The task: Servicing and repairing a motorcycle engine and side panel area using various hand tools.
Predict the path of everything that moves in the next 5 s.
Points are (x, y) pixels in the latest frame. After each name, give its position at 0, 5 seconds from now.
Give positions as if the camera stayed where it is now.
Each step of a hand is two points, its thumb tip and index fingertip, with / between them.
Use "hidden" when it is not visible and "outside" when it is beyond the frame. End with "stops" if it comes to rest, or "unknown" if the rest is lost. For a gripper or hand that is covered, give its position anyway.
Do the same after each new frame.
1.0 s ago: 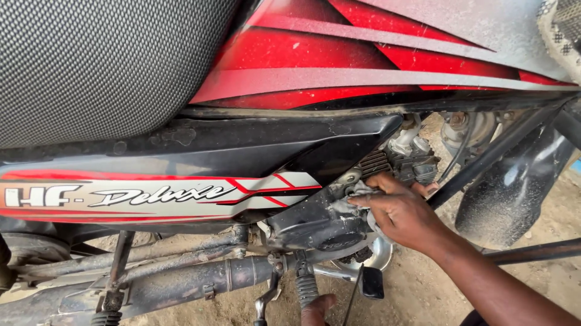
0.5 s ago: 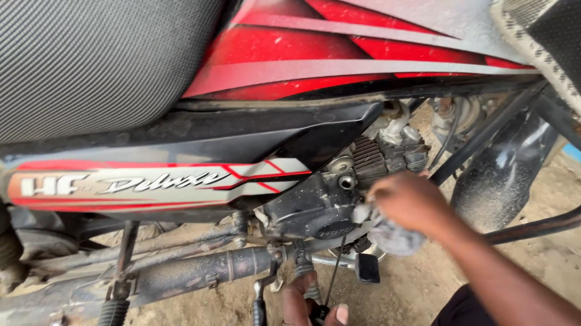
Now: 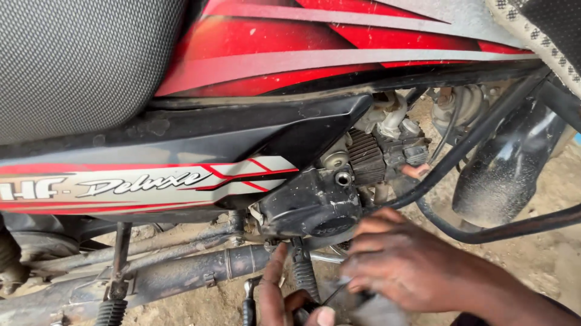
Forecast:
oil dipstick with black cap: (315, 308) (344, 174)
right hand: (355, 294)/(347, 286) (341, 185)/(353, 168)

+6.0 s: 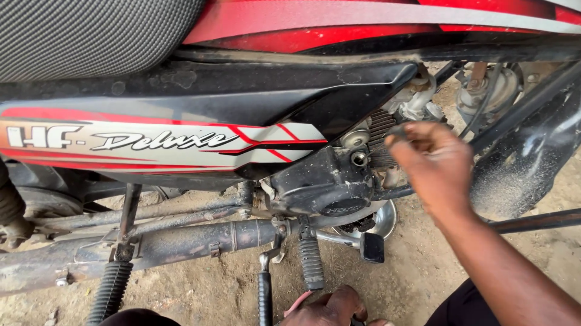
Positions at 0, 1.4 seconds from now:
oil dipstick with black cap: (396, 138) (419, 204)
left hand: (375, 325)/(348, 313) (328, 272)/(324, 295)
right hand: (394, 143)/(397, 134) (443, 211)/(421, 183)

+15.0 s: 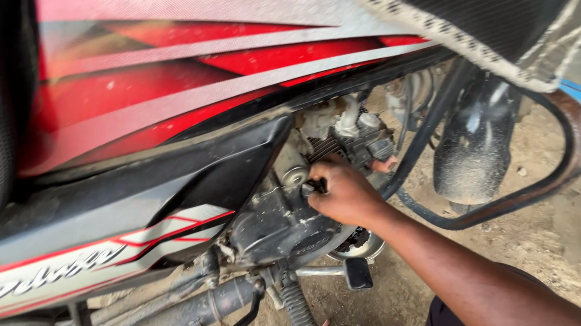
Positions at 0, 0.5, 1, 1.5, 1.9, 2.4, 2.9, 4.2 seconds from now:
oil dipstick with black cap: (314, 187) (329, 169) (360, 164) (341, 189) (335, 206) (329, 210) (356, 156) (302, 190)
right hand: (309, 199)/(310, 178) (311, 183)/(315, 159) (348, 169)/(345, 156) (323, 195)/(318, 183) (312, 211)/(309, 198) (305, 218)/(301, 204) (331, 170)/(331, 158) (291, 213)/(268, 230)

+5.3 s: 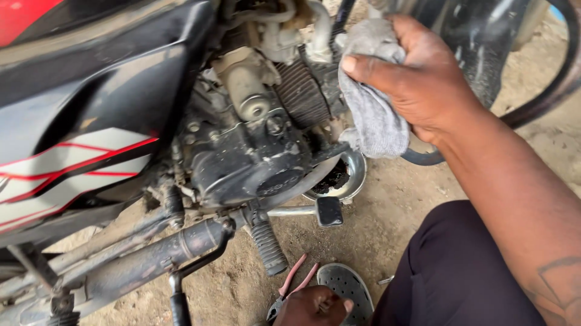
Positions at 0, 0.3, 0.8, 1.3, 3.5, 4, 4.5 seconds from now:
grey cloth rag: (374, 100) (391, 99) (379, 111) (369, 110) hidden (288, 253) outside
round steel bowl: (336, 177) (336, 177) (336, 177) (335, 181) (249, 252) stops
left hand: (347, 303)/(334, 315) (349, 299)/(333, 309) (342, 273)/(344, 278) (316, 206)/(319, 203) unknown
right hand: (350, 65)/(360, 25) (401, 18)/(385, 10) (365, 59)/(364, 42) (356, 64)/(353, 45) outside outside/(269, 287) outside

